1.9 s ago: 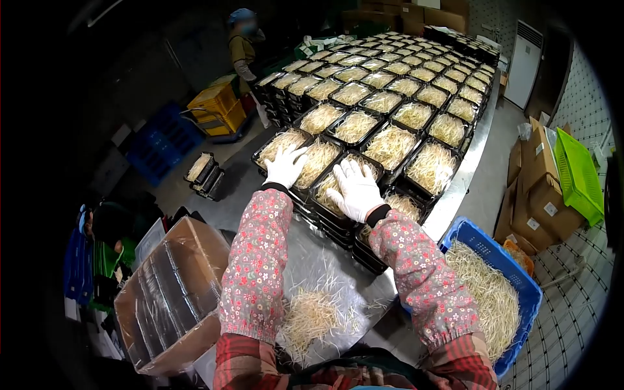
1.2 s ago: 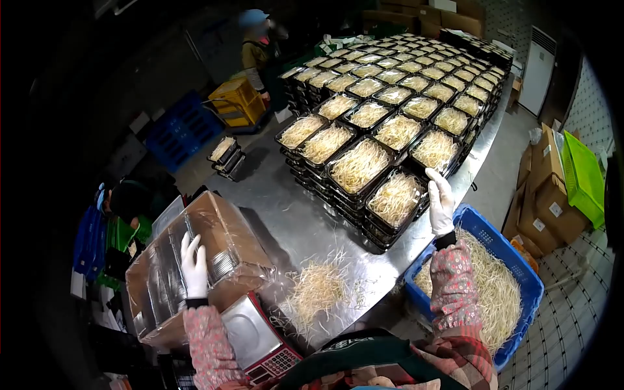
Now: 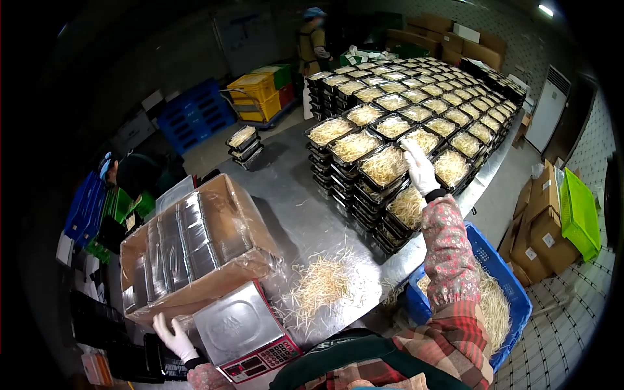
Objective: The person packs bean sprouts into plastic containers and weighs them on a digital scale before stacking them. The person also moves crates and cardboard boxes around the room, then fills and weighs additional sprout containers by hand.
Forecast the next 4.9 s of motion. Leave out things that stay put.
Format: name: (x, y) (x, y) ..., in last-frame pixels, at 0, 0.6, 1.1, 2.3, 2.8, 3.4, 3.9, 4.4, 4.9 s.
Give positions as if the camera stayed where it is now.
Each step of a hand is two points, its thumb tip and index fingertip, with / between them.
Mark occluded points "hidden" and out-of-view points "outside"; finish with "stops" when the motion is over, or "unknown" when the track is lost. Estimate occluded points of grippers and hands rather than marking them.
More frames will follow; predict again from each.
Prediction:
lidded black container of bean sprouts: (384, 167) (384, 167) (384, 167) (400, 198) (281, 308) (213, 329) (231, 331) (236, 333) (226, 336)
empty black plastic tray: (169, 357) (171, 358) (172, 292) (328, 260) stops
left hand: (171, 323)/(159, 316) (165, 365)/(164, 362) (195, 318)/(190, 314) (384, 226)/(378, 228) (249, 309)/(271, 291) (212, 338)/(224, 319) (234, 335)/(236, 322) (239, 339)/(250, 325) (239, 352)/(219, 337)
right hand: (405, 156)/(404, 143) (392, 236)/(385, 227) (382, 275)/(376, 268) (441, 248)/(434, 229) (301, 311)/(289, 285) (204, 335)/(212, 311) (205, 324)/(222, 323) (210, 319)/(220, 323) (215, 326)/(226, 324)

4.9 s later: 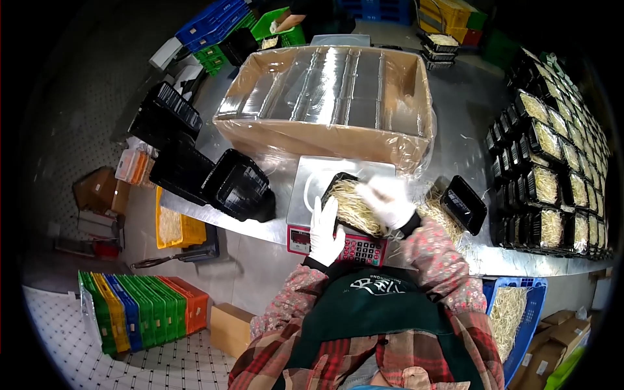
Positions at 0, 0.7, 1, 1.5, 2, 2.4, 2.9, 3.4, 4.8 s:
lidded black container of bean sprouts: (355, 207) (359, 202) (357, 201) (357, 201) (358, 203) (357, 204) (363, 202) (371, 202) (361, 205)
left hand: (339, 228)/(335, 201) (353, 211)/(355, 202) (352, 211)/(354, 204) (353, 212)/(355, 202) (354, 213)/(355, 203) (354, 212)/(354, 203) (358, 207)/(359, 187) (370, 199)/(371, 186) (327, 188)/(329, 182)
right hand: (361, 189)/(374, 195) (367, 193)/(369, 190) (366, 194)/(366, 190) (366, 190)/(364, 184) (360, 196)/(357, 192) (357, 195)/(354, 192) (416, 193)/(418, 183) (417, 206)/(427, 186) (383, 182)/(385, 187)

